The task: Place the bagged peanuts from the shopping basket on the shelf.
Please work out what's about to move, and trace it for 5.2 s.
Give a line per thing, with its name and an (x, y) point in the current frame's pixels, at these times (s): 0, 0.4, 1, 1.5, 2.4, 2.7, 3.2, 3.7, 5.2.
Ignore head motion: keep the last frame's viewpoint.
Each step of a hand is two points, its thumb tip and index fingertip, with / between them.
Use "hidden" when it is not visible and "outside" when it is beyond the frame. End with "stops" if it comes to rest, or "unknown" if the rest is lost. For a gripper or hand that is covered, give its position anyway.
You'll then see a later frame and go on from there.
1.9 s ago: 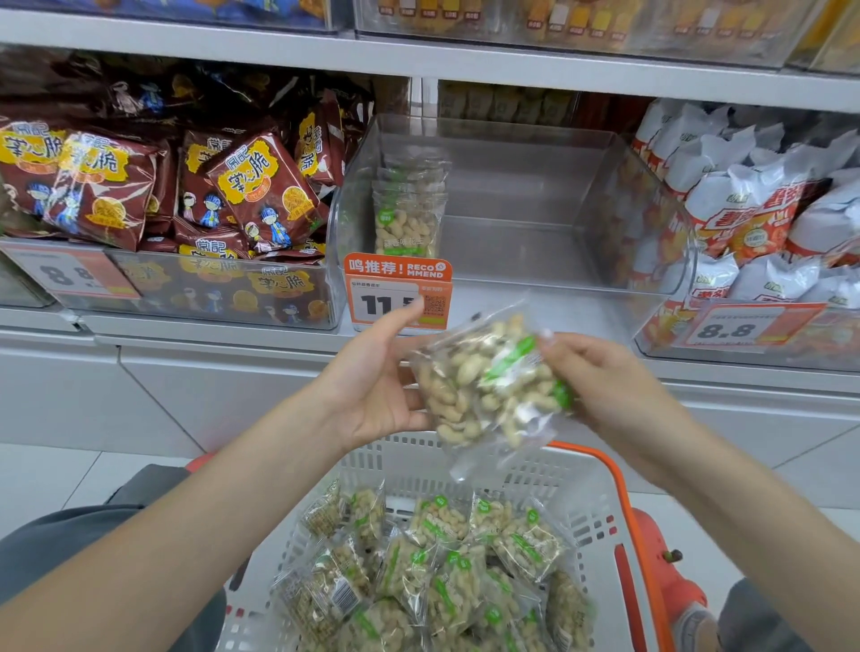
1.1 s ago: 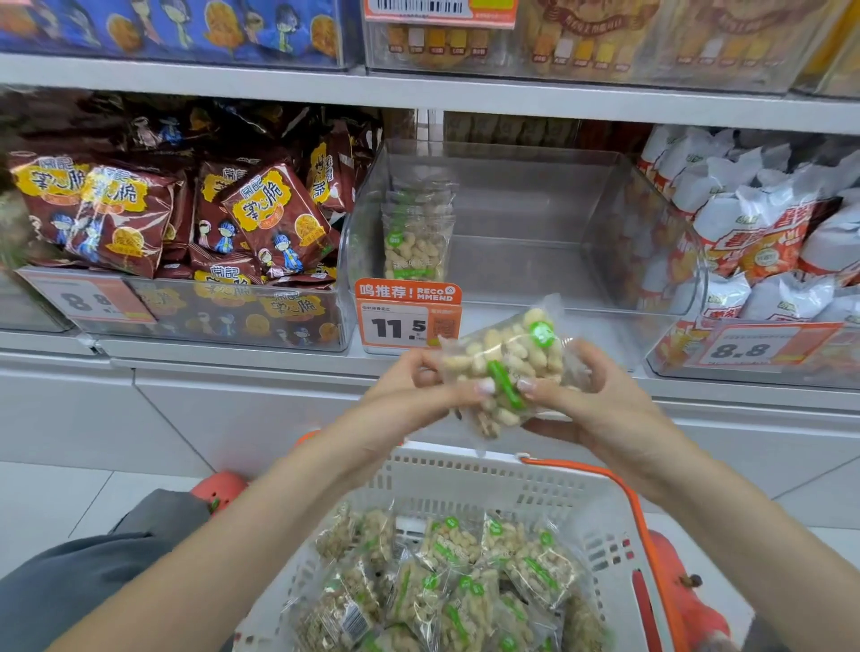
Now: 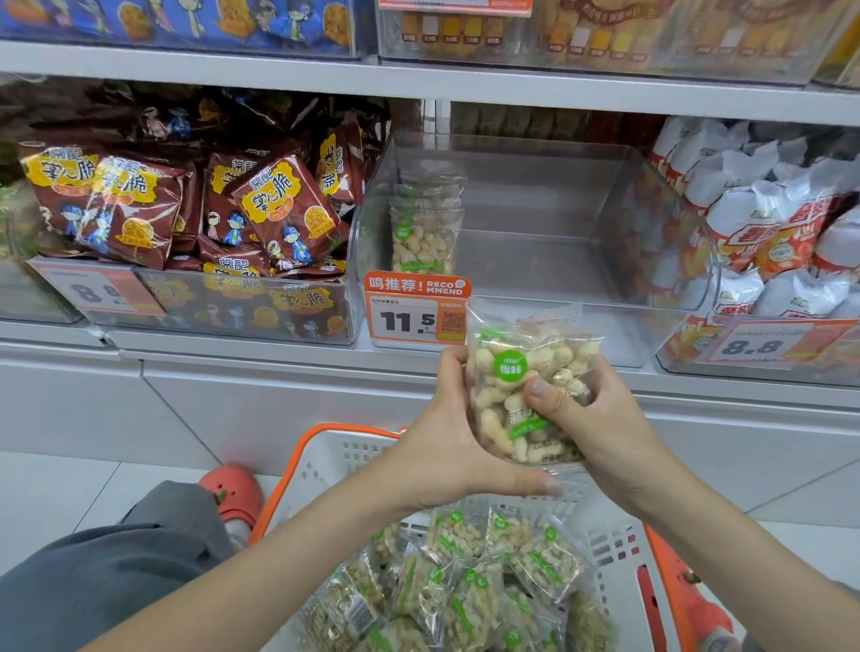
clear peanut bags with green labels: (529, 393) (531, 304) (418, 261) (420, 257) (421, 261) (421, 261) (421, 261) (421, 261) (409, 257)
left hand: (538, 478)/(501, 370) (535, 375)/(473, 294) (425, 340)/(408, 314) (432, 351)/(417, 319) (420, 378)/(413, 346) (399, 489)/(400, 473) (449, 598)/(405, 557) (425, 583)/(421, 577) (374, 353)/(370, 331)
right hand: (534, 404)/(523, 355) (499, 303)/(508, 277) (399, 249)/(434, 252) (437, 208)/(419, 264) (444, 258)/(485, 223) (573, 419)/(560, 402) (505, 543)/(496, 530) (434, 609)/(440, 559) (395, 270)/(400, 236)

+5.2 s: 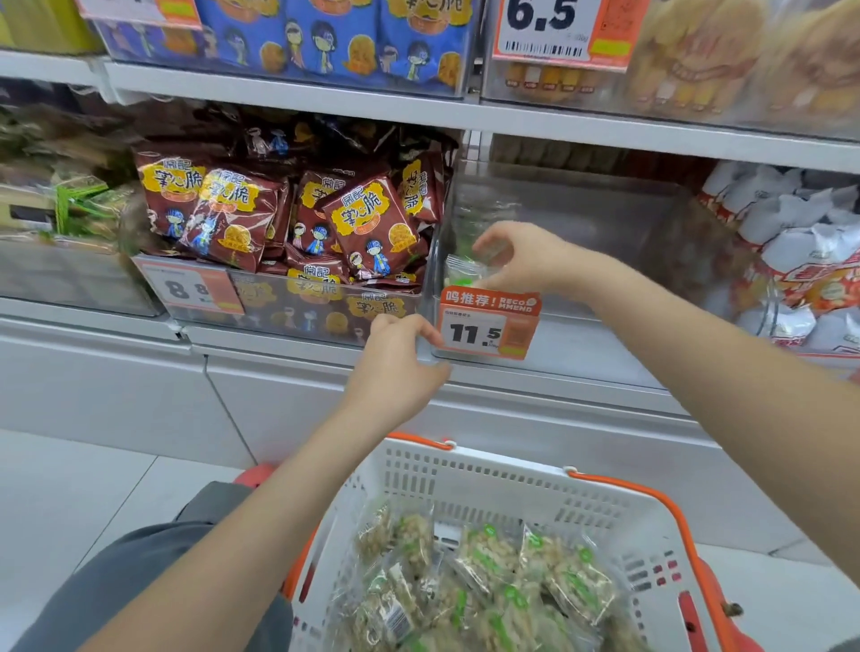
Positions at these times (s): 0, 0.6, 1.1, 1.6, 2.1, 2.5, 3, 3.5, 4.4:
clear peanut bag with green label: hidden hidden hidden hidden hidden hidden (514, 624) (500, 640) (649, 480)
clear peanut bag with green label: hidden hidden hidden hidden hidden hidden outside outside (556, 447)
left hand: (448, 361)/(445, 340) (475, 362)/(474, 349) (460, 356)/(460, 343) (468, 363)/(466, 354) (467, 371)/(467, 362) (457, 390)/(459, 382) (419, 555)/(419, 537) outside/(434, 619) (539, 418)/(547, 425)
right hand: (467, 285)/(469, 254) (469, 289)/(470, 289) (491, 307)/(479, 283) (479, 297)/(474, 290) (506, 277)/(503, 254) (548, 247)/(535, 250) (574, 542)/(565, 529) (506, 625)/(532, 594) (629, 468)/(614, 445)

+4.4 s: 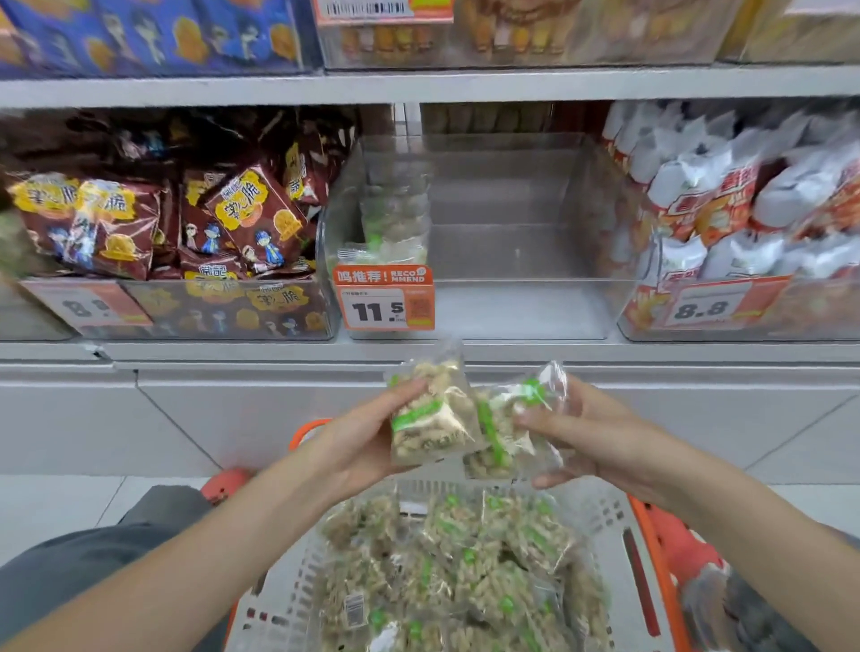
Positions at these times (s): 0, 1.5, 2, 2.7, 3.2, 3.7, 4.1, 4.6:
clear peanut bag with green label: (515, 428) (466, 387) (521, 274) (466, 201) (469, 206) (468, 210) (469, 213) (454, 211)
clear peanut bag with green label: (433, 410) (415, 366) (468, 244) (439, 191) (441, 191) (442, 190) (443, 193) (420, 195)
left hand: (429, 384)/(447, 390) (483, 439)/(453, 363) (433, 342)/(412, 292) (377, 295)/(391, 272) (378, 304)/(392, 271) (376, 310)/(390, 269) (376, 308)/(391, 270) (359, 365)/(379, 349)
right hand: (515, 419)/(512, 400) (451, 406)/(480, 315) (513, 301)/(504, 280) (437, 215)/(480, 183) (442, 211)/(485, 205) (446, 210)/(473, 210) (442, 220)/(476, 212) (541, 300)/(539, 284)

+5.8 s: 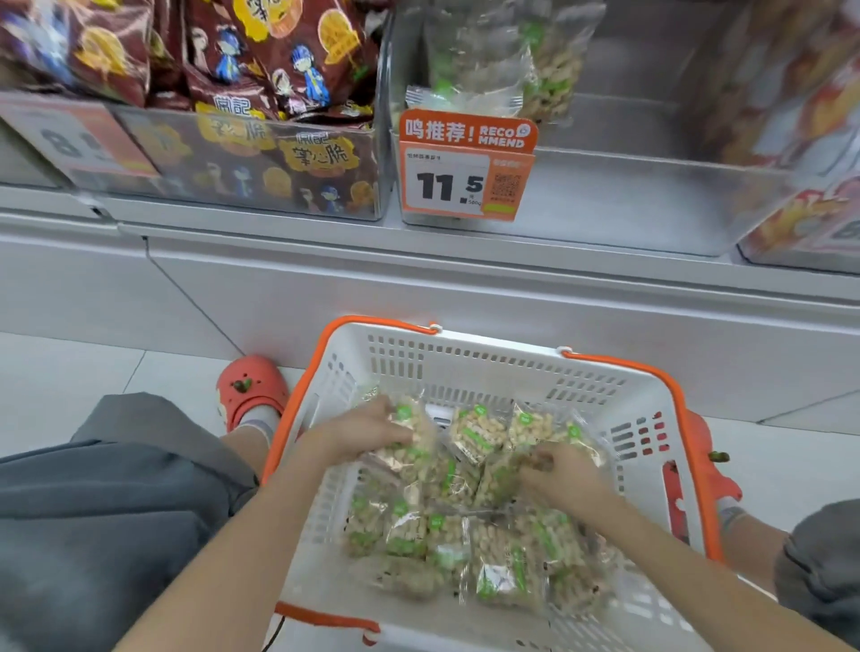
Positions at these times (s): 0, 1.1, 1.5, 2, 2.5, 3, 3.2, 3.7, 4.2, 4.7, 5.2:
clear peanut bag with green label: (505, 477) (663, 252) (562, 278) (583, 300) (660, 256) (555, 295) (568, 329) (581, 291) (602, 311) (787, 77) (581, 39)
clear peanut bag with green label: (406, 437) (490, 279) (517, 287) (528, 281) (557, 262) (524, 220) (548, 250) (553, 248) (564, 274) (733, 32) hidden
left hand: (413, 437)/(409, 412) (480, 315)/(477, 253) (514, 217)/(541, 244) (566, 361)/(541, 270) (574, 332)/(528, 239) (558, 321)/(523, 249) (569, 348)/(544, 274) (576, 357)/(552, 272) (594, 388)/(561, 272) (545, 205)/(521, 181) (466, 222)/(465, 176)
right hand: (525, 467)/(528, 469) (622, 293)/(633, 223) (590, 366)/(531, 264) (612, 295)/(604, 232) (670, 257)/(639, 256) (593, 308)/(558, 317) (582, 312)/(575, 303) (602, 289)/(617, 288) (575, 337)/(583, 267) (679, 115)/(792, 50) (547, 45)/(595, 28)

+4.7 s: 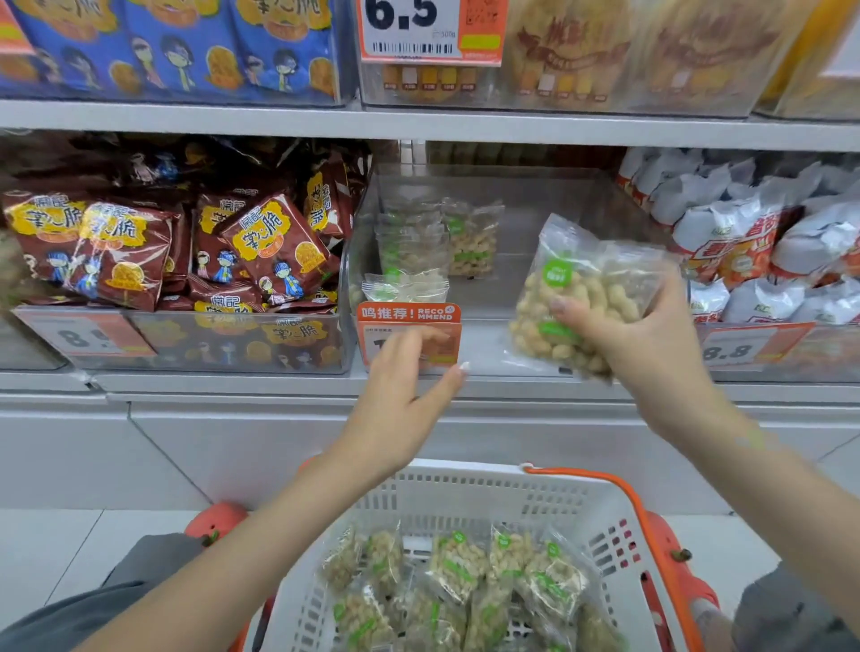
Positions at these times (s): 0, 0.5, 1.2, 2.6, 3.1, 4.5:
clear peanut bag with green label: (585, 307) (489, 240) (482, 257) (474, 258) stops
clear peanut bag with green label: (490, 614) (490, 614) (490, 614) (490, 614) (475, 607) (572, 421)
clear peanut bag with green label: outside outside outside outside outside (577, 364)
left hand: (470, 366)/(453, 344) (416, 373)/(411, 339) (413, 371)/(401, 352) (392, 567)/(385, 568) outside/(369, 643) (470, 421)/(472, 322)
right hand: (545, 308)/(605, 266) (464, 238)/(498, 222) (458, 260)/(490, 246) (556, 605)/(548, 571) (502, 600)/(486, 575) (534, 392)/(521, 398)

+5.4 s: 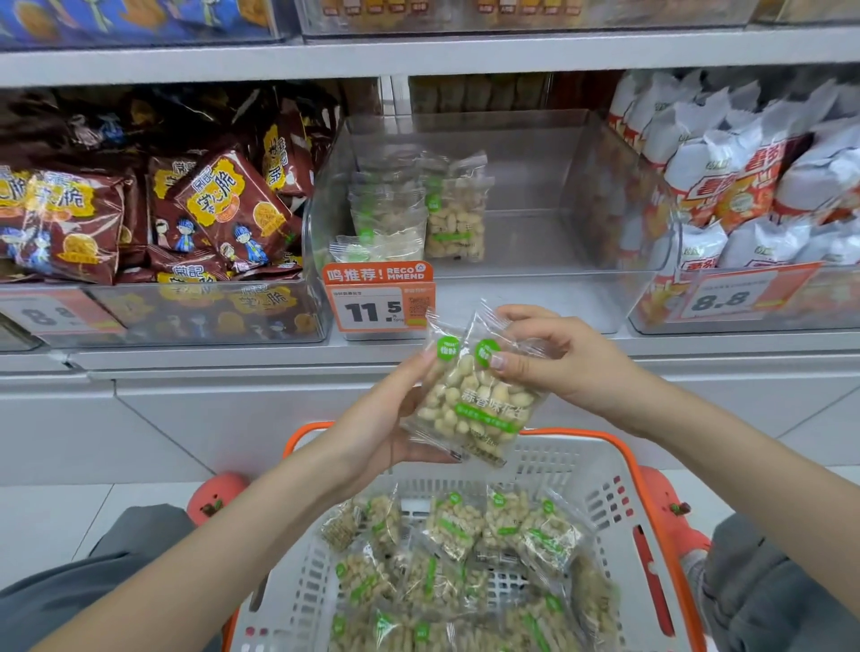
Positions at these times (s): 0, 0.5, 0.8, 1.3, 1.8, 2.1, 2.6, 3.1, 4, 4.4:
clear peanut bag with green label: (486, 393) (480, 401) (473, 369) (485, 394) (552, 212) (486, 217) (465, 243) stops
clear peanut bag with green label: (437, 376) (440, 382) (420, 355) (441, 385) (512, 216) (462, 184) (457, 216) (461, 216) (456, 221) hidden
left hand: (446, 350)/(477, 366) (497, 444)/(477, 374) (496, 422)/(463, 363) (495, 459)/(474, 368) (449, 317)/(425, 314) (421, 346)/(407, 315) (427, 351)/(409, 314) (426, 353)/(412, 314) (412, 424)/(414, 393) (402, 568)/(390, 580)
right hand: (482, 369)/(481, 360) (465, 376)/(503, 308) (461, 405)/(479, 307) (458, 425)/(480, 345) (527, 218)/(578, 172) (458, 229)/(511, 182) (466, 260)/(483, 229) (458, 244)/(514, 190) (539, 372)/(550, 353) (561, 551)/(571, 507)

